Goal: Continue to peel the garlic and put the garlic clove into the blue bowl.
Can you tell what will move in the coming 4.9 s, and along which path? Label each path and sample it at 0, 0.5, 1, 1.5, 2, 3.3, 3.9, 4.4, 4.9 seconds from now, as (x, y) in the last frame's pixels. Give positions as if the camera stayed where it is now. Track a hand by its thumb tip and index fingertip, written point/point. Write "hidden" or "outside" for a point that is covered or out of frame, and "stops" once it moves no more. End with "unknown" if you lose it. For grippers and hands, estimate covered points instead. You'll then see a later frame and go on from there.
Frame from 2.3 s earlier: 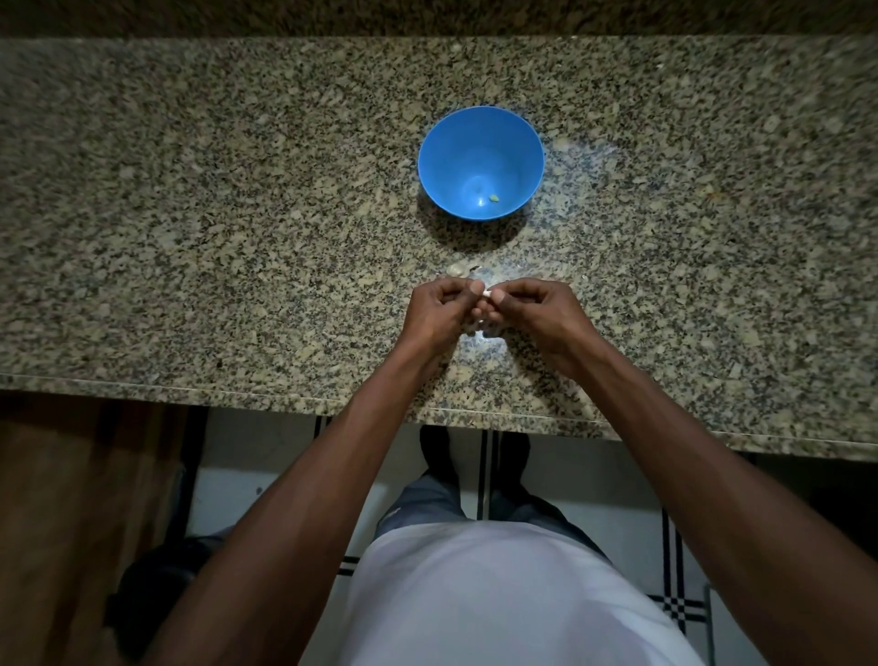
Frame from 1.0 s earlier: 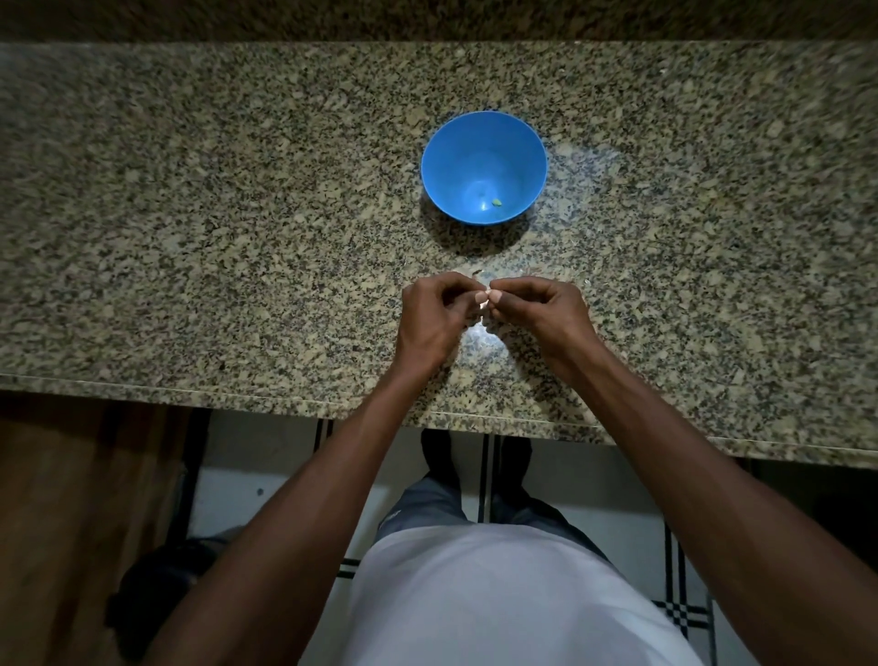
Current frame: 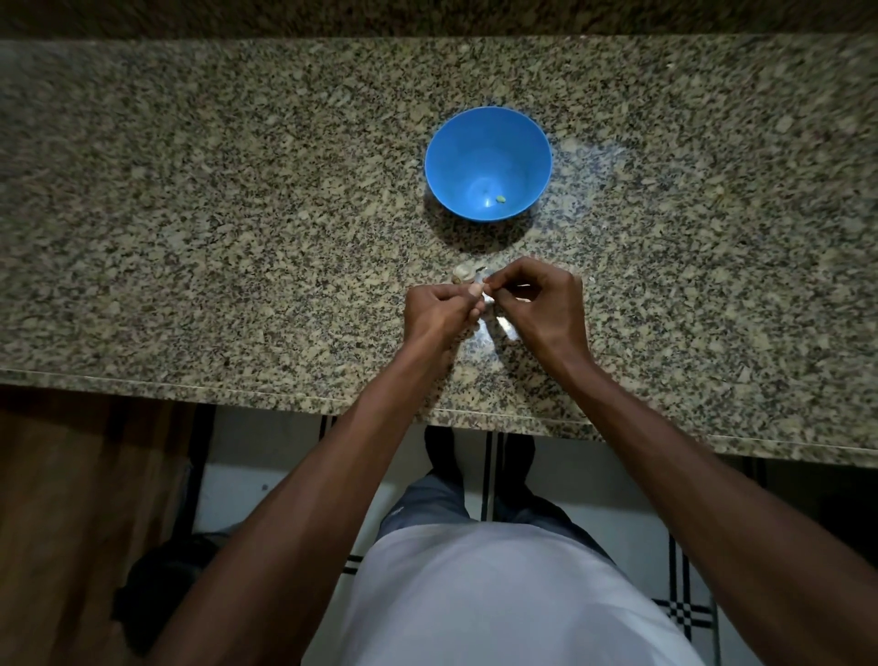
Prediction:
pale garlic clove: (481, 288) (486, 295) (481, 293) (486, 291) (489, 294) (481, 287) (502, 288) (495, 296) (490, 287)
left hand: (478, 292)/(479, 298) (476, 294)/(475, 297) (475, 292)/(470, 298) (481, 291)/(471, 284) (470, 293)/(476, 293) (474, 285)/(467, 287) (460, 299)/(463, 298) (485, 301)/(479, 282) (495, 298)/(484, 291)
right hand: (493, 290)/(494, 287) (495, 296)/(508, 287) (493, 294)/(505, 284) (490, 295)/(511, 289) (496, 301)/(494, 289) (483, 283)/(491, 284) (509, 280)/(500, 296) (500, 289)/(497, 299) (497, 292)/(495, 288)

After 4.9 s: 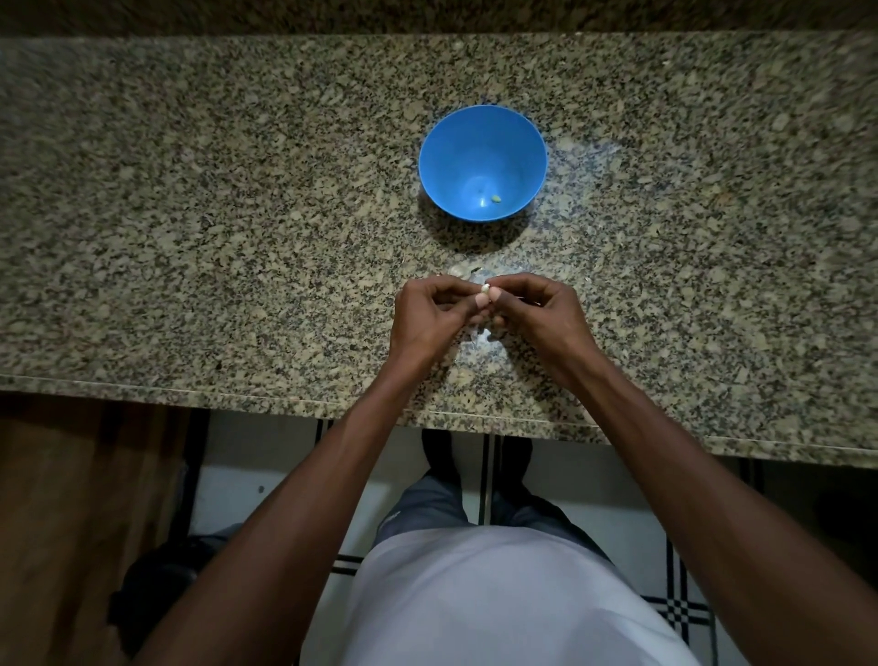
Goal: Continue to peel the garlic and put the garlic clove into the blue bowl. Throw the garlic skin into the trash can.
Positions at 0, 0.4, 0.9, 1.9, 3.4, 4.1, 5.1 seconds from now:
pale garlic clove: (486, 288) (485, 288) (477, 288) (490, 295) (514, 249) stops
garlic skin scraps: hidden hidden hidden hidden (472, 334) (472, 334) (323, 370)
left hand: (490, 300)/(479, 293) (487, 299)/(479, 293) (474, 296)/(471, 294) (483, 305)/(474, 300) (409, 292)/(425, 259) (419, 361)/(429, 316) (297, 374)/(298, 371)
right hand: (492, 294)/(490, 289) (491, 292)/(488, 289) (479, 292)/(478, 287) (498, 298)/(495, 292) (480, 314)/(485, 315) (489, 361)/(488, 345) (339, 350)/(336, 350)

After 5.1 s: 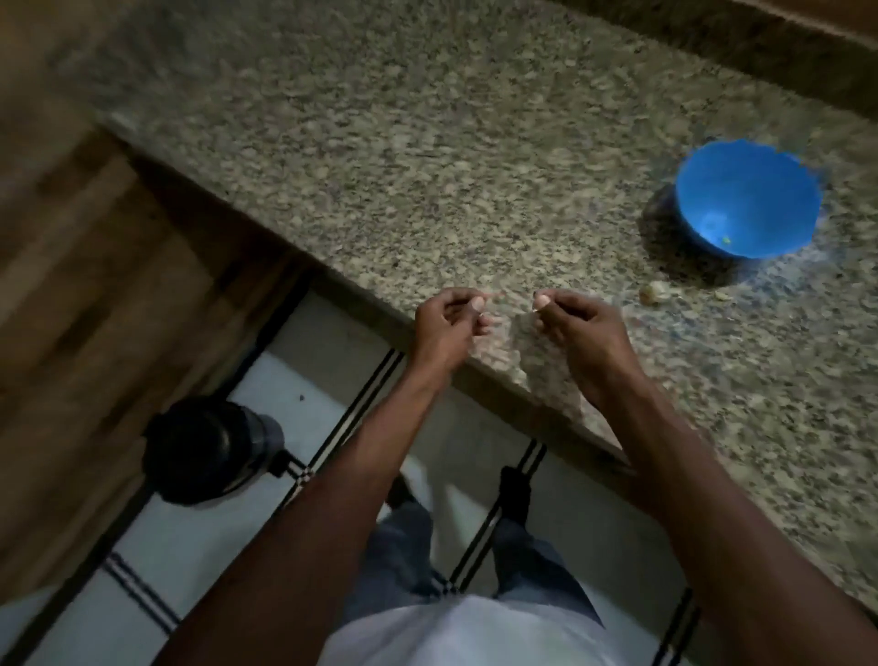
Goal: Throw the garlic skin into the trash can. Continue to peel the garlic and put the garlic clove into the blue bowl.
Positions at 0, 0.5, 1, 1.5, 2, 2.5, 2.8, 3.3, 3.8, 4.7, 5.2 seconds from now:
white garlic bulb: (653, 293) (653, 293) (653, 293) (653, 293) (653, 293) (653, 293) (653, 293) (653, 293) (653, 293) (682, 289) (689, 289)
pale garlic clove: (723, 294) hidden hidden hidden hidden hidden hidden hidden (712, 305) (726, 213) (726, 213)
garlic skin scraps: (539, 306) (62, 418) outside (114, 480) (166, 459) hidden hidden hidden hidden hidden hidden
left hand: (476, 303)/(481, 301) (102, 433)/(104, 425) (34, 529)/(19, 527) (155, 503)/(147, 501) (184, 467)/(194, 463) (137, 422)/(142, 419) (179, 329)/(184, 329) (572, 325)/(574, 331) (636, 307)/(636, 284) (670, 284)/(673, 284) (681, 281)/(680, 277)
right hand: (539, 300)/(534, 299) (117, 408)/(112, 407) (47, 483)/(54, 482) (149, 479)/(141, 477) (189, 460)/(190, 454) (170, 378)/(182, 366) (218, 309)/(233, 288) (662, 379)/(665, 366) (726, 309)/(727, 294) (705, 300)/(708, 285) (691, 291)/(692, 287)

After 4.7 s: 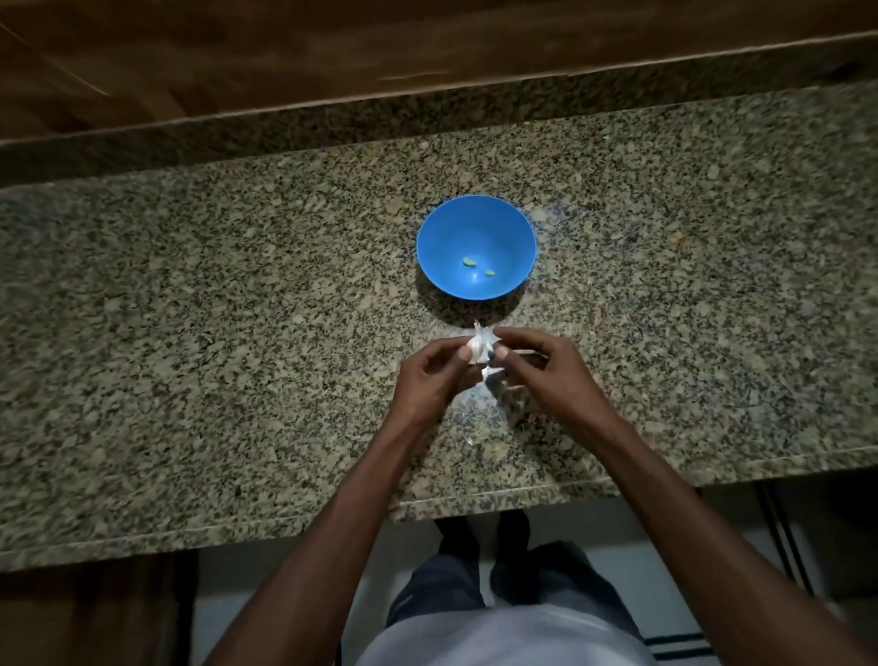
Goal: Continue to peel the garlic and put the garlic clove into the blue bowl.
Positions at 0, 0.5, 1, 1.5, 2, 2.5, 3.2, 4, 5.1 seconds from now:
white garlic bulb: (481, 345) (485, 345) (490, 349) (492, 356) (485, 364) (471, 355) (445, 354) stops
slender garlic clove: hidden hidden hidden hidden hidden (453, 364) (491, 380) hidden (489, 374)
left hand: (469, 351)/(472, 344) (472, 350)/(471, 342) (480, 355)/(475, 351) (499, 362)/(481, 362) (483, 366)/(480, 375) (450, 374)/(446, 371) (487, 377)/(482, 372) (442, 387)/(444, 373) (482, 375)/(487, 369)
right hand: (499, 351)/(494, 333) (484, 355)/(486, 343) (499, 361)/(489, 341) (496, 368)/(491, 352) (488, 375)/(488, 361) (478, 356)/(474, 342) (507, 373)/(505, 366) (513, 388)/(512, 389) (486, 375)/(492, 379)

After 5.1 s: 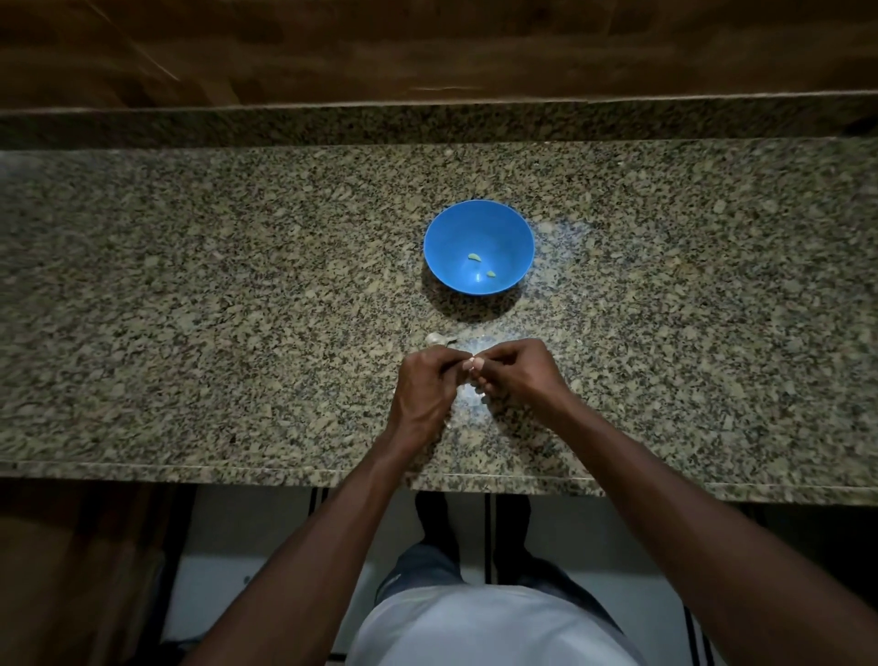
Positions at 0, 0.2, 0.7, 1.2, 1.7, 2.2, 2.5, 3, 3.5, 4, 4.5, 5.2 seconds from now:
left hand: (466, 362)/(472, 358) (467, 346)/(466, 345) (463, 358)/(459, 360) (465, 365)/(458, 367) (464, 361)/(461, 357) (461, 360)/(454, 366) stops
right hand: (471, 363)/(476, 368) (468, 349)/(471, 354) (469, 357)/(468, 357) (472, 363)/(468, 360) (474, 365)/(475, 365) (465, 361)/(468, 357) (462, 363)/(468, 359) (466, 366)/(469, 370) (470, 361)/(467, 359) (466, 360)/(465, 361) (464, 361)/(460, 355) (472, 368)/(464, 354)

